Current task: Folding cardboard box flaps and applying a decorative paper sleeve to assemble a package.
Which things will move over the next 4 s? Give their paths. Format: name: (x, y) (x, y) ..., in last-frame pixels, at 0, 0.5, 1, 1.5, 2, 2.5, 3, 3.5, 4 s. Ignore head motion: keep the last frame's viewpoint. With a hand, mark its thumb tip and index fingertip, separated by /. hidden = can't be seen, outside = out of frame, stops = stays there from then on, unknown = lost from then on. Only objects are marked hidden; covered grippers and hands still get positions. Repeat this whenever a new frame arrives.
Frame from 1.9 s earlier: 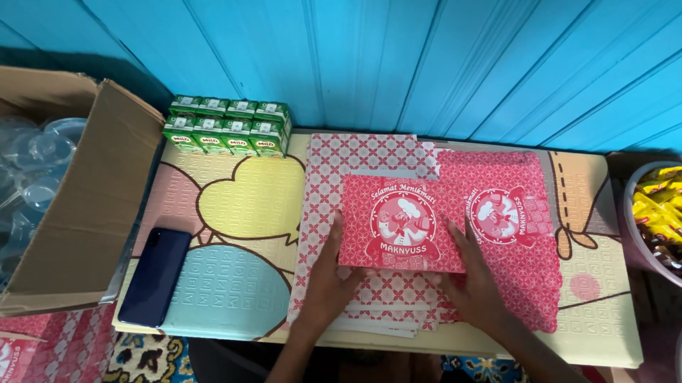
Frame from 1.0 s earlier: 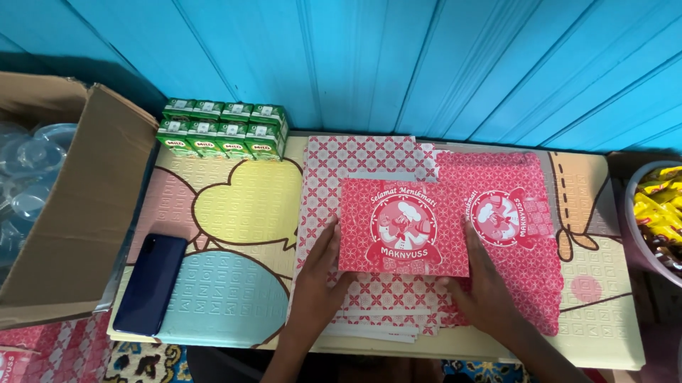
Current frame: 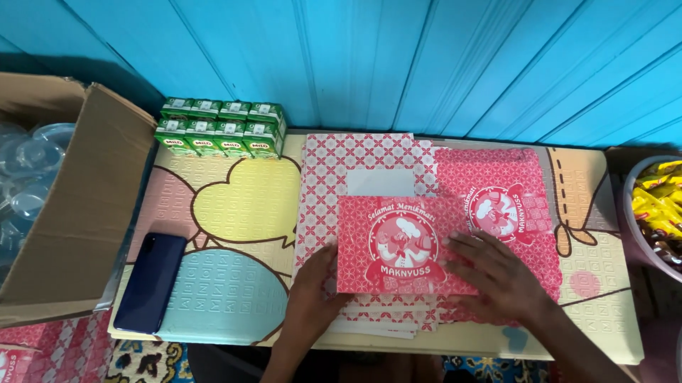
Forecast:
left hand: (354, 295)/(335, 248) (357, 292)/(334, 246) (359, 295)/(335, 250) (352, 294)/(342, 267) (349, 294)/(340, 279) (347, 297)/(337, 275) (351, 296)/(336, 279) (352, 297)/(336, 283) (346, 298)/(330, 264)
right hand: (446, 298)/(443, 260) (478, 267)/(460, 236) (465, 287)/(476, 241) (484, 269)/(474, 254) (486, 283)/(474, 272) (484, 285)/(474, 269) (488, 289)/(474, 279) (483, 289)/(473, 277) (458, 288)/(461, 249)

